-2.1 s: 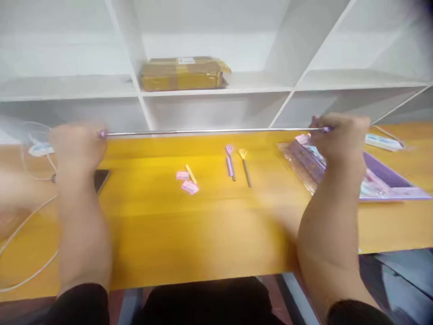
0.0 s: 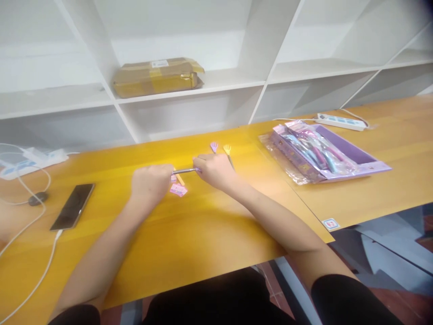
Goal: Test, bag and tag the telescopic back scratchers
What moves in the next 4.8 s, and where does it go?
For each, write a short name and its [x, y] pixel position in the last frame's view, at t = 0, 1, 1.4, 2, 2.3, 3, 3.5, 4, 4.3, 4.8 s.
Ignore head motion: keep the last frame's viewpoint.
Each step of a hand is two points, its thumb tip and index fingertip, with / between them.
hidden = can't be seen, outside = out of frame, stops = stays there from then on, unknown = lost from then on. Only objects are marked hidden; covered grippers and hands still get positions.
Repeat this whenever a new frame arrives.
purple telescopic back scratcher: [185, 171] [193, 141] [194, 139] [195, 139] [194, 139] [194, 139] [195, 155] [189, 173] [189, 173] [185, 174]
left hand: [161, 176]/[162, 182] [90, 152]/[82, 166] [89, 151]/[82, 165] [89, 155]/[87, 163] [88, 155]/[88, 164] [88, 154]/[89, 163] [148, 164]/[149, 173] [166, 179]/[168, 185] [165, 177]/[166, 184] [160, 163]/[155, 179]
right hand: [201, 164]/[199, 169] [280, 117]/[285, 129] [277, 123]/[281, 130] [281, 121]/[281, 129] [282, 120]/[284, 129] [284, 125]/[283, 129] [231, 143]/[229, 150] [207, 170]/[202, 174] [206, 169]/[202, 173] [198, 161]/[202, 174]

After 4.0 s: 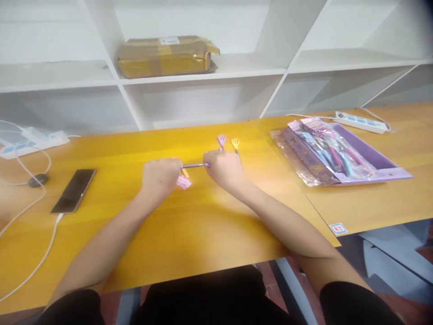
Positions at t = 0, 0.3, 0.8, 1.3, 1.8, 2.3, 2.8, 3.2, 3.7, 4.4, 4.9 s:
purple telescopic back scratcher: [194, 165] [194, 165] [191, 166] [182, 147] [201, 133] [198, 131] [207, 129] [205, 126] [205, 125] [205, 127] [191, 163]
left hand: [170, 169]/[171, 176] [169, 167]/[170, 175] [165, 152]/[159, 169] [131, 140]/[122, 157] [102, 141]/[94, 151] [98, 143]/[89, 151] [90, 140]/[88, 149] [77, 134]/[76, 148] [79, 136]/[73, 147] [92, 135]/[85, 148] [170, 168]/[171, 174]
right hand: [214, 163]/[208, 167] [213, 162]/[207, 166] [206, 153]/[208, 167] [225, 130]/[229, 150] [297, 105]/[299, 123] [291, 103]/[294, 122] [316, 95]/[313, 118] [302, 102]/[302, 120] [295, 110]/[309, 123] [290, 112]/[297, 123] [208, 160]/[203, 165]

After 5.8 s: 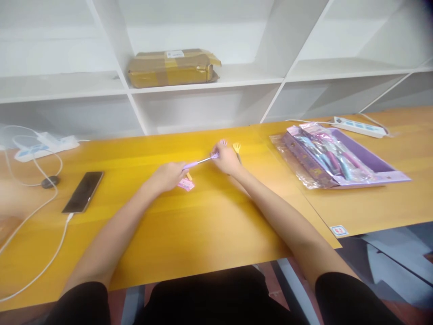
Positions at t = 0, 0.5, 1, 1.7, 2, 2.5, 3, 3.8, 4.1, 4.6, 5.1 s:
purple telescopic back scratcher: [198, 163] [196, 162] [192, 162] [207, 162] [203, 154] [203, 145] [242, 125] [216, 145] [217, 151] [218, 150] [217, 155]
clear plastic bag: [292, 162] [284, 152] [281, 148] [240, 141] hidden [234, 162] hidden [197, 149] [175, 136] [175, 135] [185, 145]
left hand: [187, 169]/[184, 174] [187, 169]/[184, 173] [184, 167]/[181, 173] [211, 178]/[211, 181] [209, 174]/[204, 177] [205, 173]/[205, 178] [194, 156]/[186, 160] [192, 153]/[178, 159] [174, 139]/[161, 146] [177, 142]/[166, 142] [191, 150]/[186, 147]
right hand: [213, 155]/[212, 154] [257, 147]/[259, 142] [283, 150]/[289, 153] [218, 138]/[220, 122] [193, 166]/[183, 154] [202, 149]/[202, 152] [239, 117]/[235, 131] [199, 150]/[212, 156] [213, 146]/[228, 164] [212, 145]/[231, 162] [211, 150]/[227, 164]

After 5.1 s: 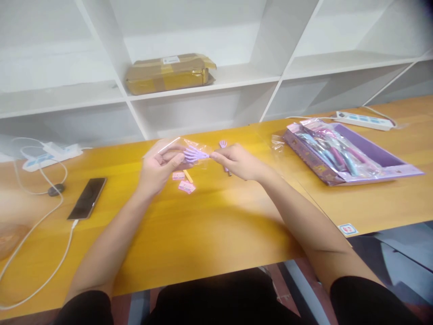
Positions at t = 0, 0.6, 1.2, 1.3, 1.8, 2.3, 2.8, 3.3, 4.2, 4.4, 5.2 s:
purple telescopic back scratcher: [215, 157] [218, 151] [212, 156] [211, 157] [204, 159] [178, 148] [174, 153] [170, 151] [157, 141] [161, 142] [178, 136]
clear plastic bag: [173, 152] [175, 147] [182, 151] [182, 150] [180, 152] [151, 141] [136, 139] [143, 134] [151, 138] [155, 137] [172, 129]
left hand: [188, 154]/[184, 150] [176, 143]/[174, 147] [188, 152]/[186, 151] [186, 150]/[185, 149] [196, 157]/[196, 158] [152, 131]/[153, 139] [189, 149]/[188, 154] [173, 140]/[174, 148] [189, 151]/[189, 154] [189, 151]/[189, 152] [201, 167]/[201, 169]
right hand: [208, 152]/[226, 166] [212, 149]/[227, 163] [208, 154]/[218, 160] [207, 154]/[215, 159] [203, 156]/[203, 146] [201, 161]/[208, 171] [197, 163]/[198, 172] [202, 178]/[201, 166] [197, 178]/[197, 154] [204, 165]/[199, 163] [198, 168]/[200, 170]

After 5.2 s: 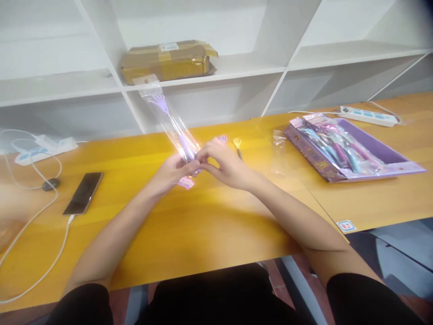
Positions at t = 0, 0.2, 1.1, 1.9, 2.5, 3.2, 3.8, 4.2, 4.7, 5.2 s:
purple telescopic back scratcher: [176, 129] [174, 129] [175, 134] [176, 198] [174, 203] [178, 211] [181, 217] stops
clear plastic bag: [169, 121] [166, 118] [160, 111] [176, 188] [174, 194] [179, 202] [182, 206] [183, 209] stops
pink label card: hidden hidden hidden hidden [182, 180] [185, 172] [203, 137] [192, 152] [188, 160] [188, 165]
left hand: [200, 163]/[199, 164] [202, 171]/[199, 162] [198, 175]/[196, 170] [178, 145]/[173, 147] [171, 143]/[174, 142] [180, 151]/[185, 152] [185, 152]/[182, 148] stops
right hand: [196, 163]/[198, 166] [197, 163]/[199, 160] [196, 161]/[205, 175] [188, 236]/[192, 231] [187, 186]/[187, 182] [194, 174]/[192, 173] [209, 143]/[211, 140] [201, 153]/[199, 150] [200, 159]/[195, 157] [203, 162]/[190, 162]

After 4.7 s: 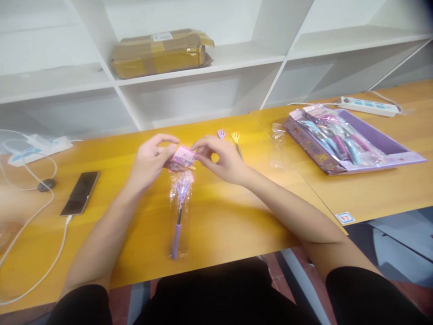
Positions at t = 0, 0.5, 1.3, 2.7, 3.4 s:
purple telescopic back scratcher: [179, 219] [181, 217] [180, 222] [195, 214] [194, 203]
clear plastic bag: [181, 208] [182, 206] [181, 207] [194, 204] [191, 193]
pink label card: [183, 157] [184, 162] [182, 171] [189, 163] [180, 159]
left hand: [178, 145]/[177, 144] [181, 147]/[179, 145] [181, 144]/[178, 143] [191, 165]/[187, 155] [180, 159]/[177, 147]
right hand: [196, 155]/[191, 153] [199, 158]/[186, 159] [192, 161]/[192, 154] [187, 164]/[202, 168] [181, 190]/[187, 187]

